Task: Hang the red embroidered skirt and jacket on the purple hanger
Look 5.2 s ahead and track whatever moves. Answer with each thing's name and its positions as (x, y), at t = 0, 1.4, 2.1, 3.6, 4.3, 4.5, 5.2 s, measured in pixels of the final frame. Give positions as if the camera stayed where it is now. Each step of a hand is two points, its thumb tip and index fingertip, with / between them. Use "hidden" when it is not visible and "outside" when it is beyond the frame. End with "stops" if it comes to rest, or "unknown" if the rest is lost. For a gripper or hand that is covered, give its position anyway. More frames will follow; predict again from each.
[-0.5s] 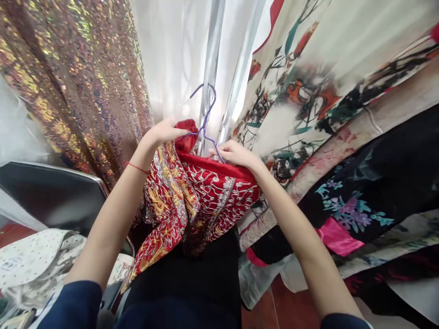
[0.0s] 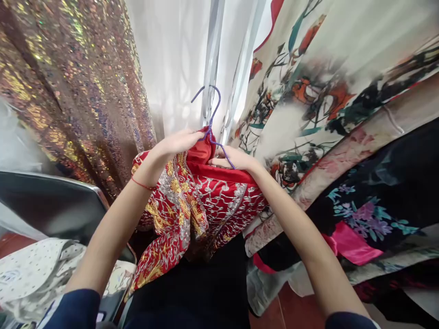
red and gold embroidered jacket: (171, 206) (149, 174) (150, 162) (211, 159) (199, 149) (219, 167) (217, 170)
left hand: (204, 135)/(205, 148) (127, 151)/(132, 148) (144, 148)/(141, 146) (146, 123)/(148, 119) (142, 147)/(141, 146) (142, 164)/(141, 155) (136, 183)/(134, 190)
right hand: (208, 163)/(219, 164) (227, 165)/(226, 173) (233, 174)/(224, 178) (261, 159)/(261, 166) (240, 199)/(242, 195) (226, 198)/(225, 192) (221, 196)/(222, 192)

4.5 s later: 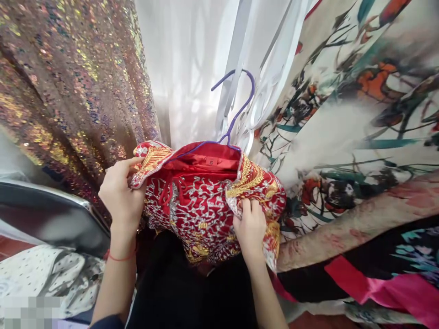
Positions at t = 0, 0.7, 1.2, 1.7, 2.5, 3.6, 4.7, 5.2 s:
red and gold embroidered jacket: (237, 178) (233, 180) (190, 188) (206, 197) (204, 197) (205, 207) (200, 215) (205, 195)
left hand: (143, 173)/(141, 161) (136, 194)/(133, 203) (172, 220)/(167, 235) (191, 214)/(188, 221) (201, 223)/(197, 232) (206, 142)/(202, 132) (201, 160)/(193, 154) (166, 228)/(168, 223)
right hand: (242, 212)/(240, 206) (235, 208)/(236, 204) (238, 222)/(235, 218) (207, 214)/(206, 212) (206, 213)/(198, 211) (240, 161)/(235, 145) (234, 166)/(240, 159) (195, 243)/(192, 241)

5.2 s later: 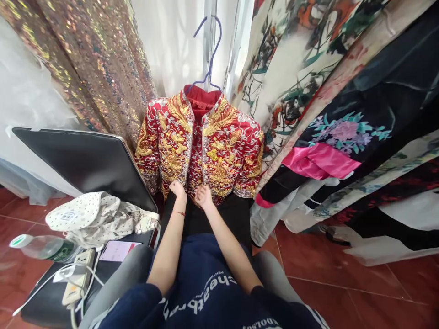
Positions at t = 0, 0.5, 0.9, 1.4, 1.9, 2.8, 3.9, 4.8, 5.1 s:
left hand: (175, 172)/(176, 171) (180, 178)/(182, 179) (192, 202)/(190, 198) (195, 206)/(192, 209) (196, 203)/(194, 205) stops
right hand: (199, 182)/(196, 183) (208, 188)/(206, 189) (203, 204)/(203, 203) (198, 210)/(199, 207) (199, 205)/(201, 200) (199, 204)/(202, 196) (200, 201)/(203, 194) (196, 205)/(200, 195) (199, 202)/(202, 194)

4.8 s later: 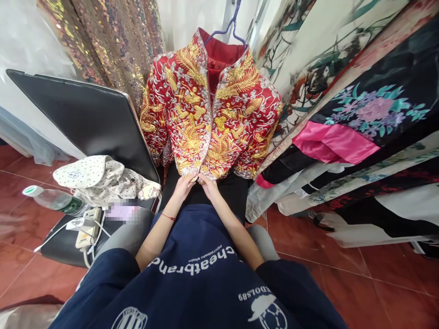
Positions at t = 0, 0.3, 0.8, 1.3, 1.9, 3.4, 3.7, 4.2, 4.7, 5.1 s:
red and gold embroidered jacket: (209, 117) (210, 118) (208, 116) (210, 115) (209, 116) (206, 124) (206, 121) (206, 116) (203, 112) (206, 105)
left hand: (197, 173)/(195, 172) (198, 174)/(196, 173) (196, 173)/(194, 173) (197, 171)/(195, 172) (193, 171)/(192, 169) (199, 170)/(196, 170) (203, 169)/(198, 169) (203, 153)/(199, 152) (199, 141)/(199, 141) (204, 137)/(203, 140)
right hand: (198, 175)/(201, 167) (201, 173)/(204, 166) (198, 175)/(201, 170) (198, 174)/(201, 169) (192, 174)/(193, 182) (196, 161)/(194, 166) (207, 139)/(205, 146) (203, 129)/(202, 137) (200, 126)/(200, 135) (206, 91)/(203, 102)

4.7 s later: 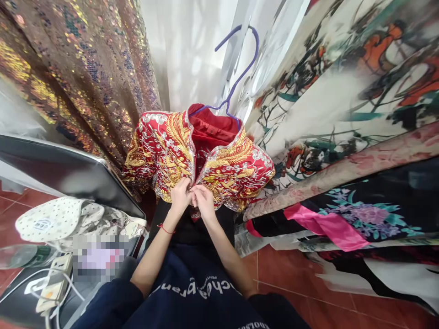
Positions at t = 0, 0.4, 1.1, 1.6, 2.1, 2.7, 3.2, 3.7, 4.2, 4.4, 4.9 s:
red and gold embroidered jacket: (195, 163) (199, 161) (199, 158) (201, 155) (205, 157) (197, 157) (199, 158) (200, 161) (203, 164) (203, 159) (203, 160)
left hand: (190, 189)/(191, 191) (196, 186)/(195, 189) (196, 171)/(196, 167) (199, 137)/(200, 135) (170, 109)/(173, 115) (172, 111)/(163, 125) (171, 114)/(163, 128) (168, 116)/(162, 131) (169, 114)/(163, 129) (167, 110)/(161, 126) (202, 139)/(186, 120)
right hand: (191, 185)/(191, 190) (198, 164)/(194, 168) (203, 154)/(200, 159) (209, 150)/(206, 159) (265, 149)/(260, 151) (260, 148)/(251, 154) (261, 147)/(250, 150) (263, 147)/(252, 151) (262, 151)/(251, 154) (257, 149)/(252, 149) (210, 161)/(208, 162)

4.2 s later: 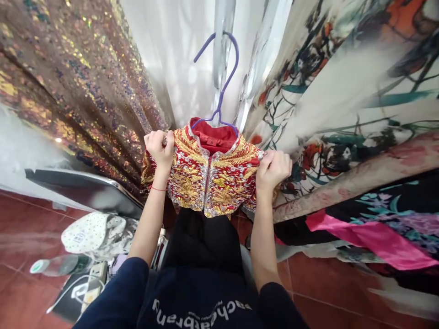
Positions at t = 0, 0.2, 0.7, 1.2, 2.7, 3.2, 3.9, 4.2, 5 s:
red and gold embroidered jacket: (208, 174) (207, 169) (206, 170) (207, 169) (211, 170) (213, 168) (212, 169) (215, 168) (216, 177)
left hand: (168, 129)/(165, 144) (166, 125)/(163, 141) (202, 149)/(185, 131) (197, 141)/(184, 138) (195, 192)/(192, 194) (208, 198)/(202, 199) (199, 207)/(196, 211) unknown
right hand: (270, 152)/(260, 156) (264, 152)/(260, 151) (213, 170)/(212, 171) (211, 170)/(212, 162) (208, 189)/(209, 195) (205, 204)/(205, 207) (203, 211)/(205, 210) (205, 215)/(205, 218) (240, 161)/(253, 151)

